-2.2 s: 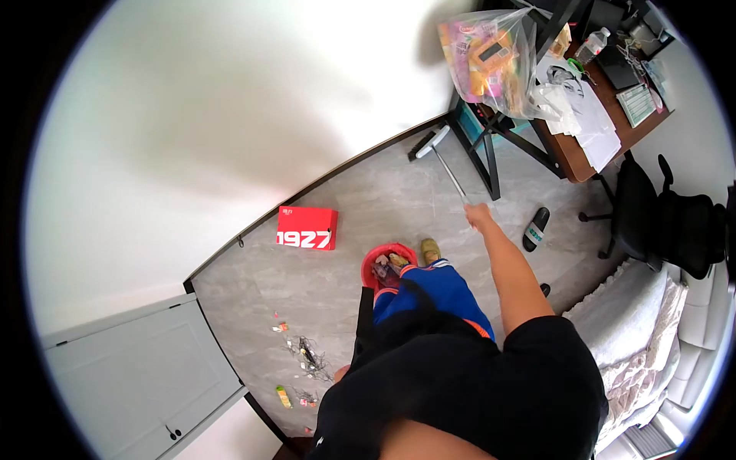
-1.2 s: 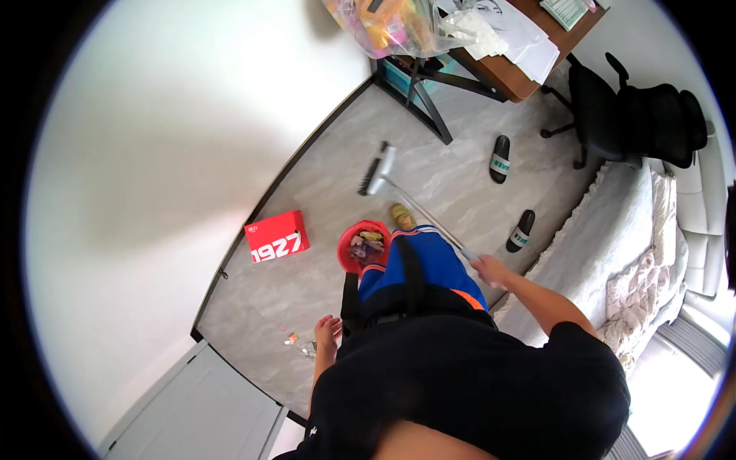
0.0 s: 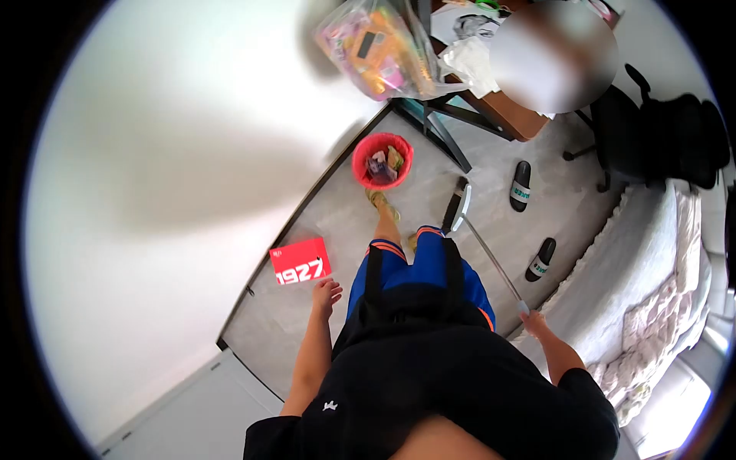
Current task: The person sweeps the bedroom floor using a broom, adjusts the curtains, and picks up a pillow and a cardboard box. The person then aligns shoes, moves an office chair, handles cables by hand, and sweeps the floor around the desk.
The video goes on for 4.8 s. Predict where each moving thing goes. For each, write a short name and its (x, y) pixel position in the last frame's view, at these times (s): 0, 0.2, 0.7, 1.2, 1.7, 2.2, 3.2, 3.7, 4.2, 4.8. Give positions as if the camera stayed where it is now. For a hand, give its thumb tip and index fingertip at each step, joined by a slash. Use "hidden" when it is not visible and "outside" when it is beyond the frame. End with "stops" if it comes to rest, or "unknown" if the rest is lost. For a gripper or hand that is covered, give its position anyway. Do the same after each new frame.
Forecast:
broom with metal handle: (489, 255) (485, 257) (434, 233) (450, 270) (404, 345) (394, 281) (480, 269) (521, 159) (555, 215) (533, 214)
left hand: (333, 283)/(332, 279) (334, 262)/(334, 259) (327, 215)/(329, 213) (285, 217)/(285, 218) (324, 211)/(326, 210) (308, 240)/(310, 237) (406, 181)/(408, 180) (385, 170)/(382, 171) (450, 190)/(448, 188) (529, 196)/(530, 189)
right hand: (522, 314)/(529, 318) (508, 322)/(516, 328) (454, 296)/(458, 302) (437, 324)/(440, 332) (362, 376)/(357, 384) (380, 322)/(380, 327) (430, 345)/(428, 352) (523, 184)/(519, 185) (557, 275)/(555, 281) (511, 286)/(507, 293)

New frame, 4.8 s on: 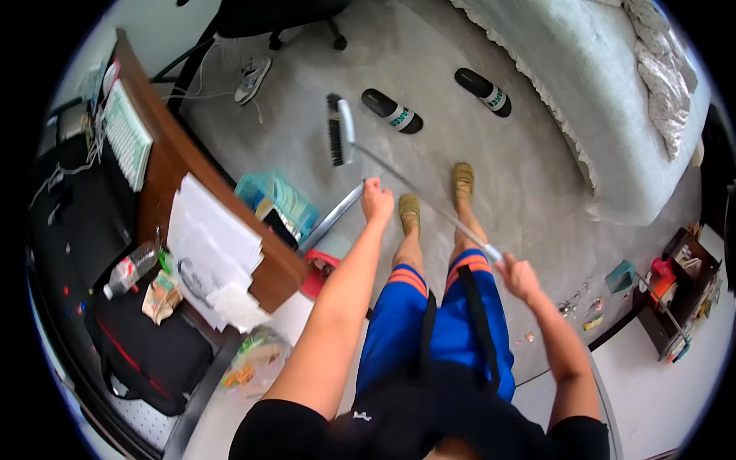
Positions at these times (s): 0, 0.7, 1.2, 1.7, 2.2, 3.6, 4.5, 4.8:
broom with metal handle: (412, 189) (419, 135) (433, 121) (421, 142) (507, 237) (497, 278) (542, 317) (562, 325)
black slide sandal with grey strap: (392, 112) (391, 113) (436, 121) (474, 137) (439, 197) (385, 282) stops
black slide sandal with grey strap: (483, 92) (483, 92) (483, 92) (502, 120) (467, 153) (395, 294) stops
left hand: (386, 189)/(377, 182) (433, 106)/(416, 91) (468, 112)/(469, 89) (503, 119)/(499, 120) (487, 195)/(485, 193) (403, 350)/(393, 347) outside outside
right hand: (499, 264)/(506, 262) (460, 190)/(465, 193) (469, 183)/(471, 185) (462, 191)/(464, 195) (521, 252)/(526, 253) (557, 320)/(565, 322) (551, 356)/(551, 361) (569, 354)/(565, 367)

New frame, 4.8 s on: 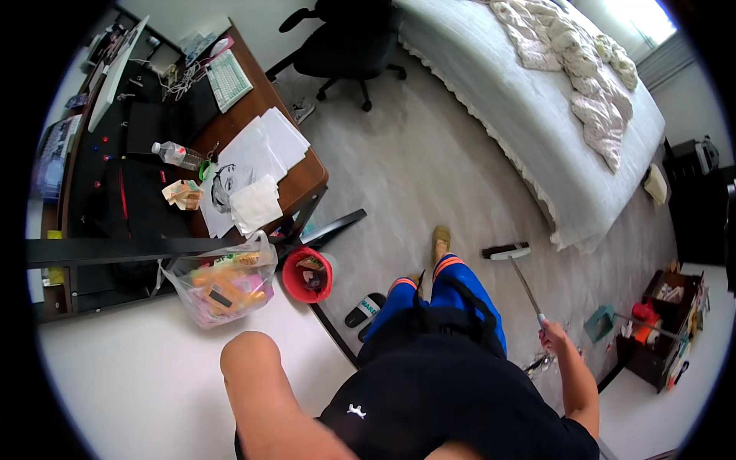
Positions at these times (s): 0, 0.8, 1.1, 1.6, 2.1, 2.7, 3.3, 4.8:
broom with metal handle: (524, 283) (464, 84) (434, 50) (437, 28) (445, 30) (434, 13) (428, 15) (381, 1)
black office chair: (351, 40) (351, 40) (351, 40) (351, 40) (359, 42) (362, 50) (345, 63) (352, 160)
left hand: outside outside outside/(371, 3) (404, 15)/(383, 10) (399, 22)/(385, 21) (406, 48)/(388, 45) outside (332, 34)/(326, 42)
right hand: (543, 319)/(542, 333) (511, 98)/(514, 104) (475, 63)/(475, 67) (477, 29)/(477, 30) (486, 23)/(487, 23) (457, 2)/(457, 7) (457, 20)/(457, 21) outside

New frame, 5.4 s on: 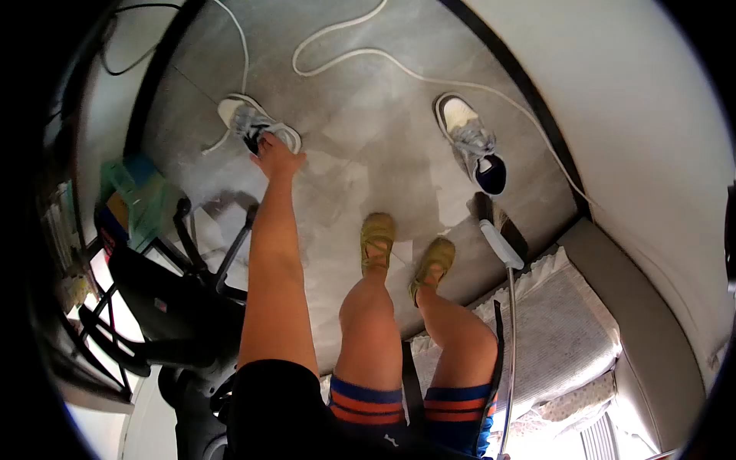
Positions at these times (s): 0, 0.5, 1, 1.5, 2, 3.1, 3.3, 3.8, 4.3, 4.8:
broom with metal handle: (512, 339) (509, 336) (506, 336) (545, 393) outside outside outside (214, 429) (203, 400) (207, 392)
white and grey sneaker: (259, 127) (395, 155) (435, 165) (378, 451) outside outside (215, 459) (161, 408) (148, 334) (137, 315)
white and grey sneaker: (471, 143) (471, 143) (482, 155) (440, 408) outside outside (213, 454) (159, 401) (150, 328) (138, 305)
left hand: (296, 153)/(266, 134) (430, 195)/(451, 165) (477, 191)/(478, 190) (437, 443)/(433, 414) outside outside (224, 456)/(217, 450) (169, 404)/(169, 401) (164, 336)/(166, 335) (151, 314)/(152, 312)
right hand: (487, 455)/(505, 436) (480, 453)/(498, 435) (486, 451)/(502, 433) (568, 427)/(584, 406) outside outside outside (195, 436)/(189, 428) (203, 414)/(204, 408) (205, 414)/(207, 409)

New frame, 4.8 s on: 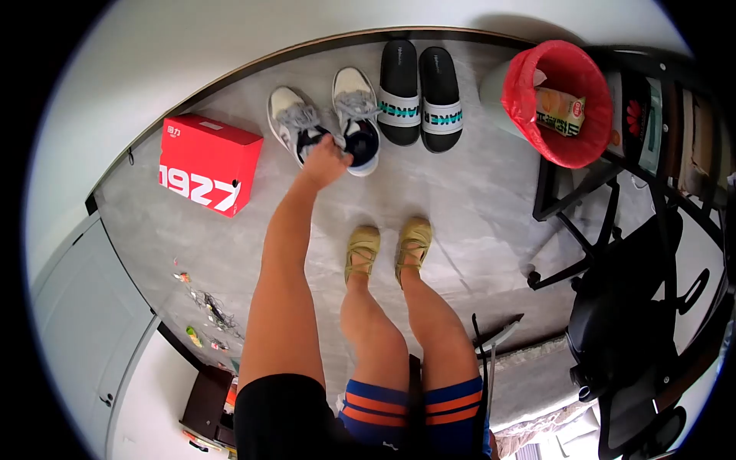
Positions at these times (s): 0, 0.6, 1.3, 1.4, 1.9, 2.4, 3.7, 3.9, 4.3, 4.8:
broom with metal handle: (492, 377) (485, 411) outside outside (559, 456) (613, 417) (709, 296) (713, 291) (699, 269) (704, 261)
black office chair: (627, 328) (627, 328) (627, 328) (627, 328) (627, 328) (627, 328) (635, 353) (636, 355) (646, 346) (652, 345)
white and grey sneaker: (299, 129) (333, 122) (333, 122) hidden hidden hidden hidden hidden hidden hidden
left hand: (340, 161)/(341, 158) (367, 375)/(364, 362) unknown
right hand: (488, 417)/(493, 406) (444, 446)/(450, 439) outside outside outside (588, 440)/(587, 441) (698, 311)/(698, 308) (704, 305)/(703, 304) (694, 277)/(693, 274) (691, 281)/(688, 277)

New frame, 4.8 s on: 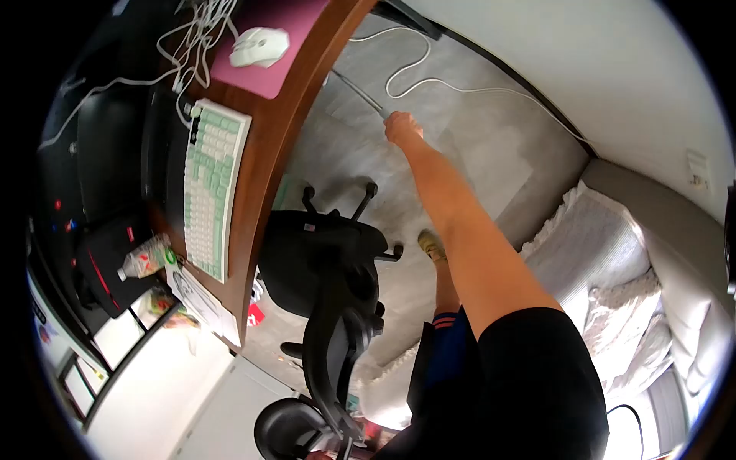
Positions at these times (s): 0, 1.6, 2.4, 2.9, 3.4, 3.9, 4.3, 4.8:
broom with metal handle: (351, 85) (406, 168) (448, 138) (454, 143) (398, 160) (467, 132) (426, 95) (477, 135)
black office chair: (328, 305) (318, 229) stops
long white power cable: (397, 94) (397, 94) (397, 94) (417, 115) (457, 156) (435, 179) (374, 202) (371, 204)
left hand: (320, 457)/(325, 456) outside (407, 74)/(376, 71) (430, 93)/(428, 94) (472, 98)/(476, 99) (438, 109)/(443, 92) (369, 111)/(381, 96) (383, 117)/(354, 70)
right hand: (390, 126)/(395, 122) (398, 245)/(394, 253) (496, 243)/(491, 243) (529, 238)/(531, 225) (465, 210)/(469, 206) (547, 209)/(551, 207) (482, 161)/(485, 164) (522, 240)/(523, 246)

